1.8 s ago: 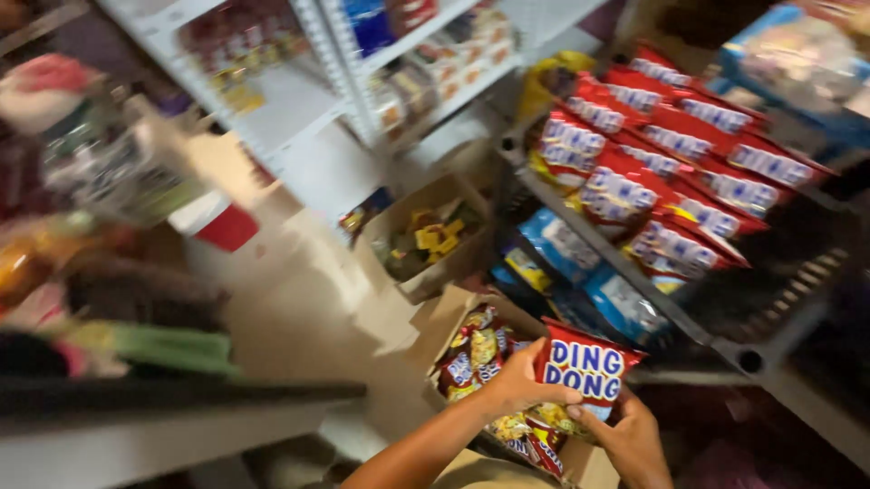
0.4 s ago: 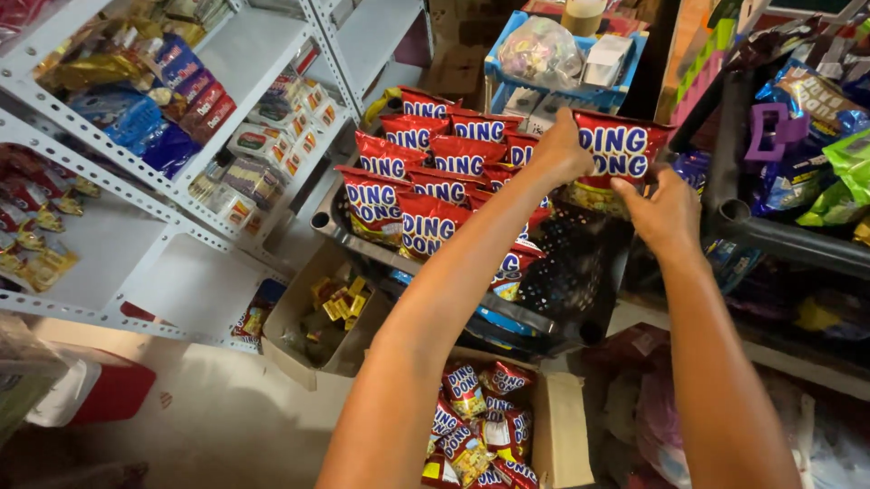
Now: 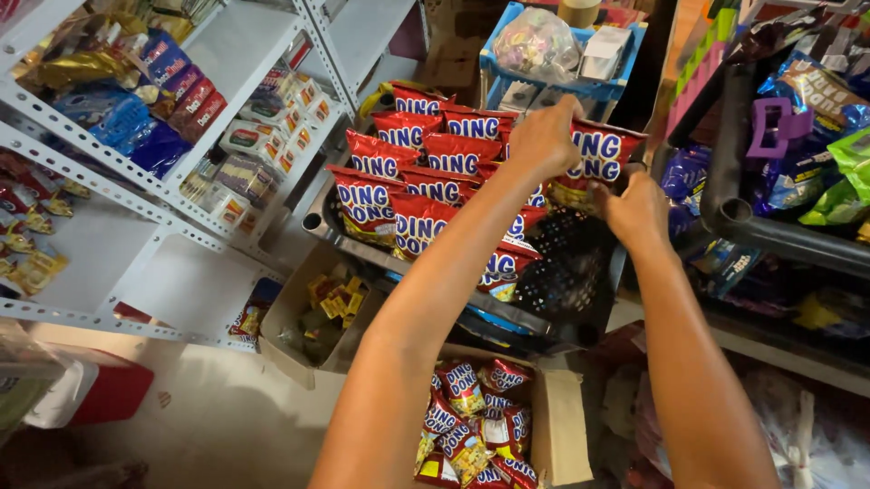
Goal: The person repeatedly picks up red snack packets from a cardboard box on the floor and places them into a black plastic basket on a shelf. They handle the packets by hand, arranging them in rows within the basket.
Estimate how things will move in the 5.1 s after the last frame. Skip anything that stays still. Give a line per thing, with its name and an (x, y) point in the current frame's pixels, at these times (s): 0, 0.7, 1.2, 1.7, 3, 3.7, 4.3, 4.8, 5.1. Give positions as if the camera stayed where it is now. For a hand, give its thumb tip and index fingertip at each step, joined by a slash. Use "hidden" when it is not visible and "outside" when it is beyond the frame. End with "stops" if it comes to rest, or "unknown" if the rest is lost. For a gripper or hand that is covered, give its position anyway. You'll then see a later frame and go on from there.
red Ding Dong snack packet: (595, 163) (610, 174) (610, 176) (605, 172) hidden hidden hidden hidden hidden
red Ding Dong snack packet: hidden hidden hidden hidden hidden hidden hidden (373, 479) (396, 470)
left hand: (573, 157)/(576, 114) (585, 149)/(587, 138) (595, 146)/(592, 152) (589, 178)/(587, 180) (378, 387)/(383, 371) outside/(374, 474) outside/(367, 478) outside/(347, 434) outside/(386, 439)
right hand: (592, 186)/(619, 172) (590, 200)/(612, 181) (561, 222)/(568, 218) (551, 228)/(554, 201) (456, 433)/(452, 423) (427, 416)/(433, 396) (415, 419)/(426, 418) (394, 466)/(397, 467) (416, 443)/(415, 446)

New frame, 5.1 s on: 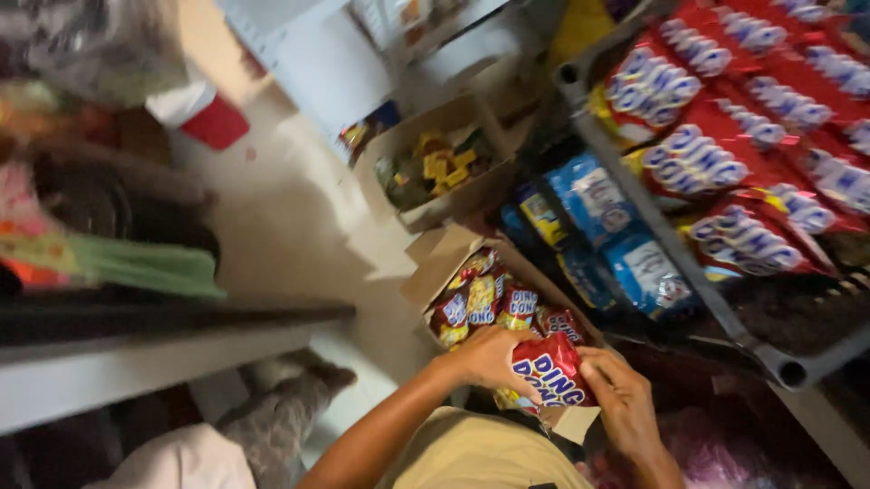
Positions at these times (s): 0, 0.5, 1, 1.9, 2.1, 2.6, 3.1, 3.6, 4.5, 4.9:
red Ding Dong snack packet: (546, 376) (601, 383) (669, 392) outside outside outside outside outside outside outside
left hand: (533, 407)/(539, 344) (616, 408)/(609, 359) (668, 425)/(670, 349) outside outside outside outside outside outside (547, 273)/(558, 263)
right hand: (583, 368)/(573, 368) (670, 383)/(694, 355) (750, 401)/(738, 380) outside outside outside outside outside outside (637, 398)/(640, 389)

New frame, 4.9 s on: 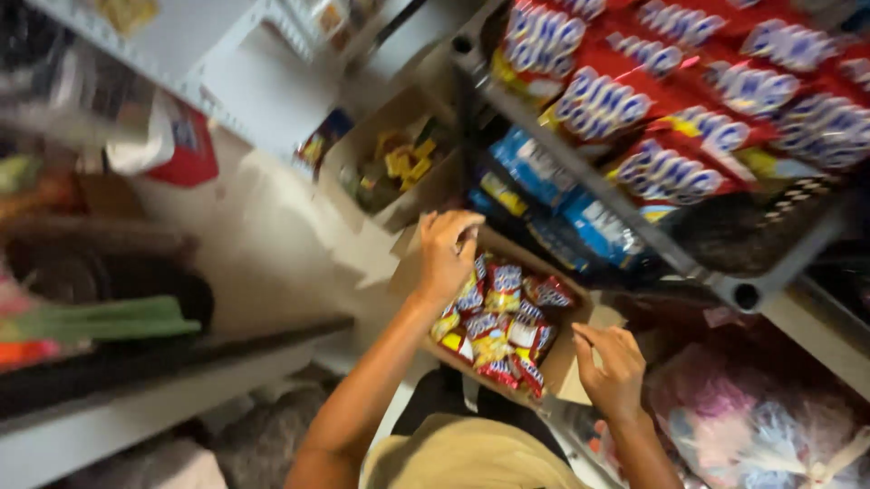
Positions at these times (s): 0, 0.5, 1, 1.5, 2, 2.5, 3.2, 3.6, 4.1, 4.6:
red Ding Dong snack packet: hidden hidden hidden hidden (468, 302) (501, 310) (543, 344) (554, 354) (705, 348) outside
left hand: (474, 235)/(481, 224) (429, 312)/(431, 300) (456, 280)/(445, 276) (450, 273)/(450, 275) (440, 308)/(438, 314) (455, 322)/(456, 317) (547, 387)/(525, 320) (550, 383)/(539, 328) (676, 367)/(684, 308) (852, 316)/outside
right hand: (578, 337)/(578, 328) (511, 342)/(510, 336) (471, 346)/(470, 342) (487, 347)/(486, 343) (513, 307)/(500, 317) (518, 299)/(517, 290) (571, 313)/(572, 303) (600, 320)/(578, 316) (766, 348)/(746, 324) outside

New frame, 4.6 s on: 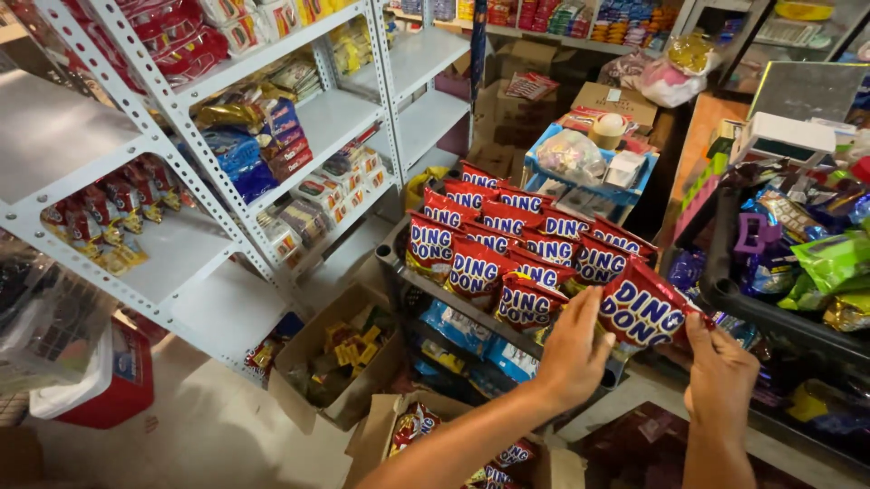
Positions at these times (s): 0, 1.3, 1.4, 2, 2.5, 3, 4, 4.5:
red Ding Dong snack packet: (642, 312) (603, 270) (599, 271) (590, 275) (593, 279) (570, 296) stops
left hand: (612, 336)/(597, 290) (604, 316)/(580, 287) (603, 318)/(579, 290) (593, 323)/(587, 305) (594, 330)/(584, 299) (502, 452)/(508, 436) outside outside
right hand: (696, 317)/(683, 319) (638, 256)/(633, 260) (632, 256)/(626, 256) (626, 267)/(632, 255) (625, 291)/(628, 277) (504, 420)/(498, 408) outside outside

